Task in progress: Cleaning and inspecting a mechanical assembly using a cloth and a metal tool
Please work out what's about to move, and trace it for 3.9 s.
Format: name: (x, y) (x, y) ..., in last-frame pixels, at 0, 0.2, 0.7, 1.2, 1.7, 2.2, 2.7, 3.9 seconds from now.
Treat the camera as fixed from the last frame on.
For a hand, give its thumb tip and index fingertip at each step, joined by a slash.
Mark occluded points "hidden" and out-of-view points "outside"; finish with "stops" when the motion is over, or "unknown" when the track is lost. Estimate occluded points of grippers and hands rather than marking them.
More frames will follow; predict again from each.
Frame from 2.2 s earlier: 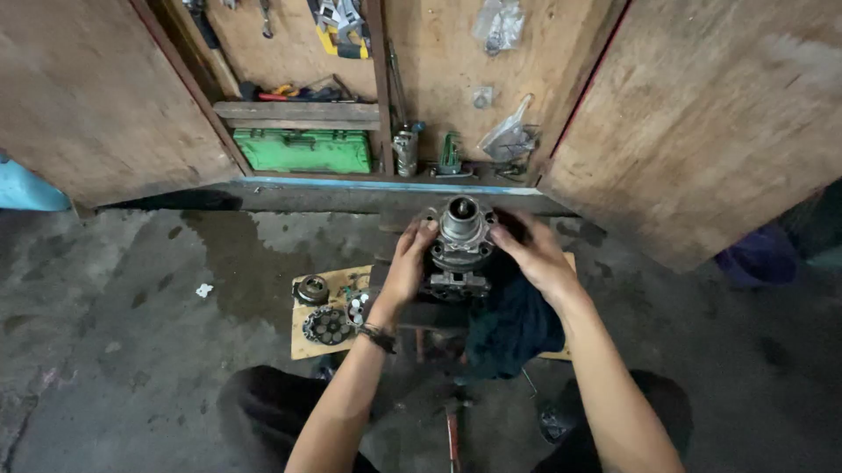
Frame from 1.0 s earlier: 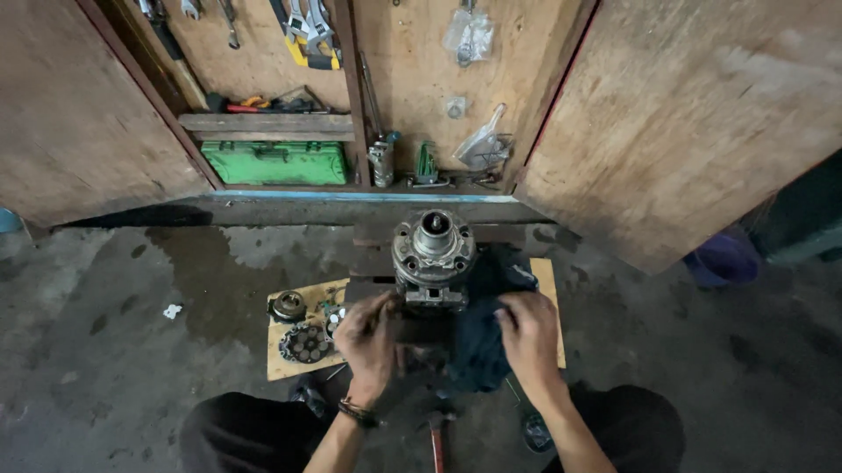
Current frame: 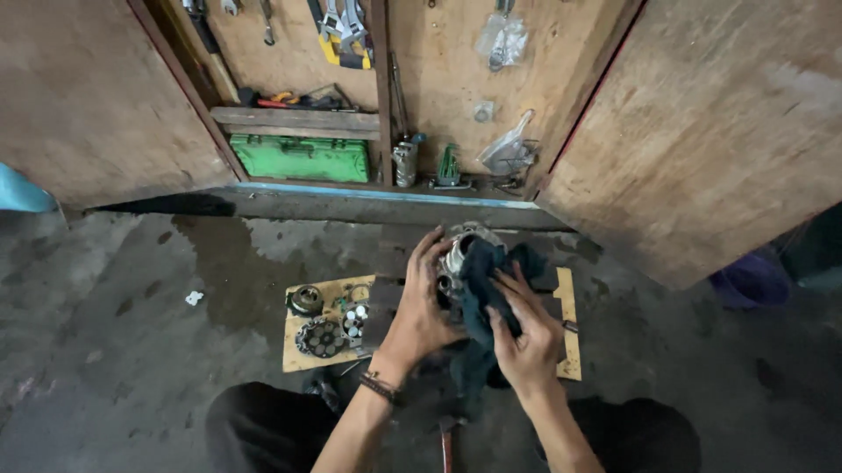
dark teal cloth with yellow print: (484, 296) (475, 325) (519, 379) (567, 374) (464, 285) (467, 298) (470, 278) (449, 321)
left hand: (478, 323)/(453, 241) (459, 283)/(452, 228) (494, 372)/(481, 322) (521, 425)/(508, 377) (406, 268)/(383, 229) (436, 256)/(439, 211) (435, 252)/(438, 207) (404, 276)/(387, 251)
right hand: (490, 308)/(491, 285) (478, 341)/(479, 323) (509, 403)/(516, 386) (582, 358)/(572, 342) (478, 227)/(512, 200) (474, 288)/(494, 257) (468, 227)/(483, 202) (440, 339)/(462, 311)

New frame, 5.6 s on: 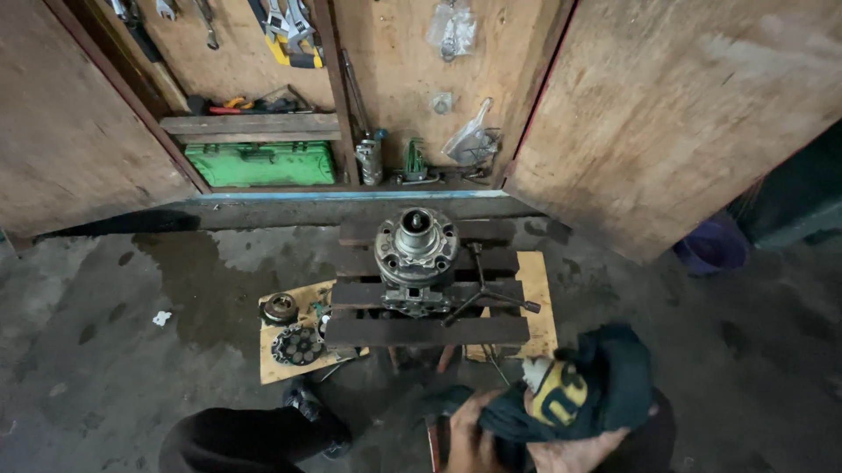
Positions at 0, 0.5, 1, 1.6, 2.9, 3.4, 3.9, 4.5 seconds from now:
dark teal cloth with yellow print: (579, 392) (537, 419) (549, 364) (651, 399) (610, 454) (610, 454) hidden hidden
bunch of long bolts: hidden hidden hidden hidden hidden (482, 341) (479, 359) (469, 360)
left hand: (502, 425)/(503, 399) (513, 377)/(516, 356) (531, 389)/(518, 340) (573, 409)/(565, 365) (499, 411)/(486, 412) (477, 399)/(472, 397) (477, 397)/(470, 395) (466, 378)/(455, 363)

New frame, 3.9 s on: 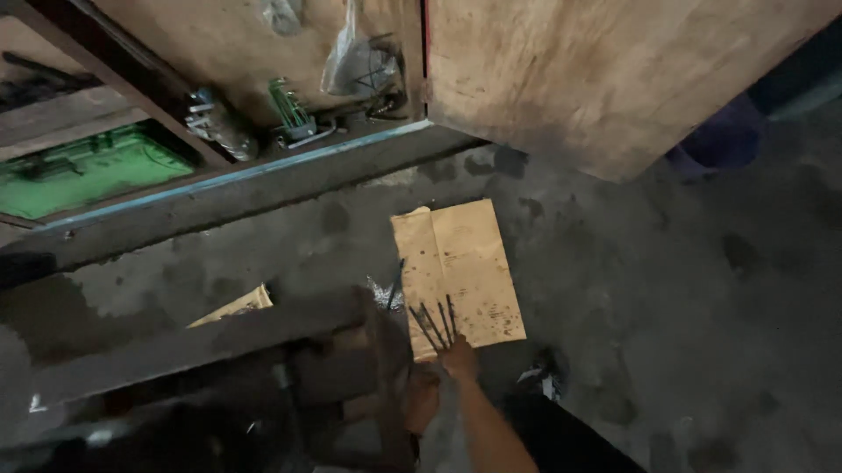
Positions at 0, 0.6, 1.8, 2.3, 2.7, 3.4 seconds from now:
left hand: (436, 380)/(428, 380) (424, 353)/(410, 335) (405, 350)/(403, 340) (379, 343)/(371, 337) (366, 319)/(341, 308) (391, 325)/(349, 319)
right hand: (439, 349)/(452, 345) (433, 343)/(447, 329) (422, 349)/(420, 353) (426, 336)/(428, 342) (422, 345)/(423, 351) (426, 335)/(423, 358)

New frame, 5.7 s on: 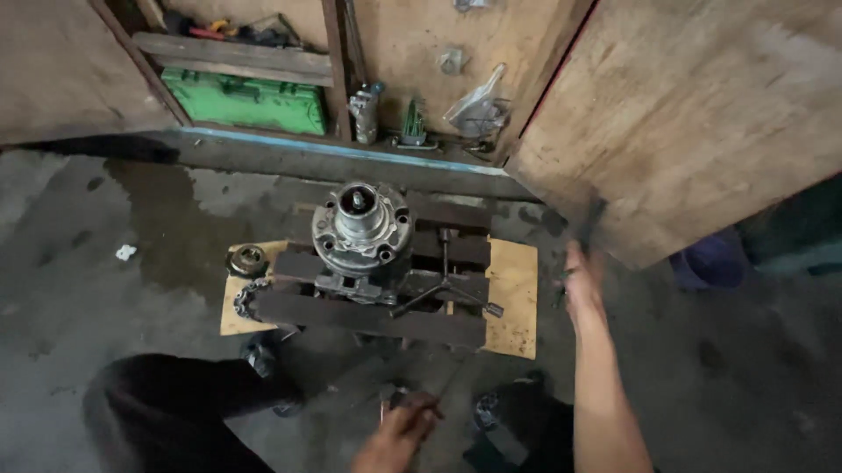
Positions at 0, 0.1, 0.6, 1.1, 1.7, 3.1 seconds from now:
bunch of long bolts: (584, 239) (558, 239) (484, 237) (444, 262) (427, 268) (423, 287)
long dark bolt: (447, 384) (430, 392) (298, 380) (286, 295) (328, 281) (325, 287)
left hand: (427, 420)/(435, 415) (407, 430)/(417, 428) (291, 415)/(306, 408) (280, 332)/(279, 305) (321, 317)/(317, 287) (312, 317)/(312, 286)
right hand: (574, 249)/(571, 248) (552, 250)/(544, 253) (480, 251)/(490, 254) (447, 271)/(458, 263) (427, 279)/(434, 274) (461, 301)/(457, 287)

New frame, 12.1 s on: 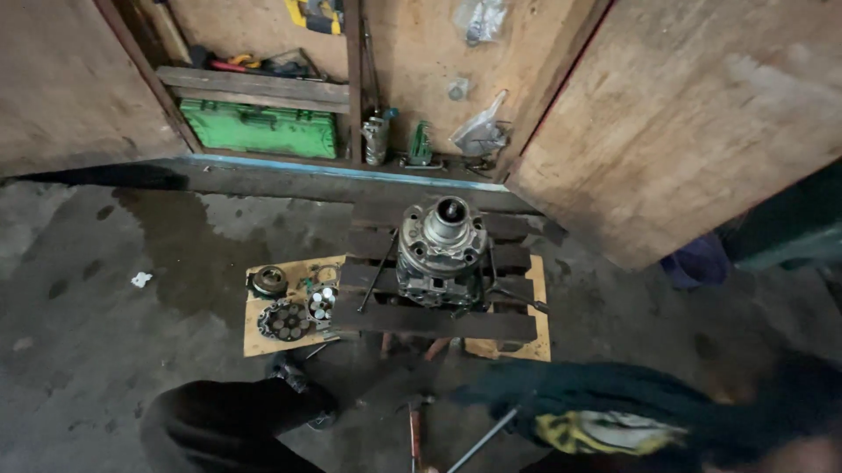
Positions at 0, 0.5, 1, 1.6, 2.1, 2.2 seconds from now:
dark teal cloth with yellow print: (618, 410) (583, 403) (561, 398) stops
long steel bolt: hidden (517, 409) (494, 376) (569, 310) (509, 220) (498, 216)

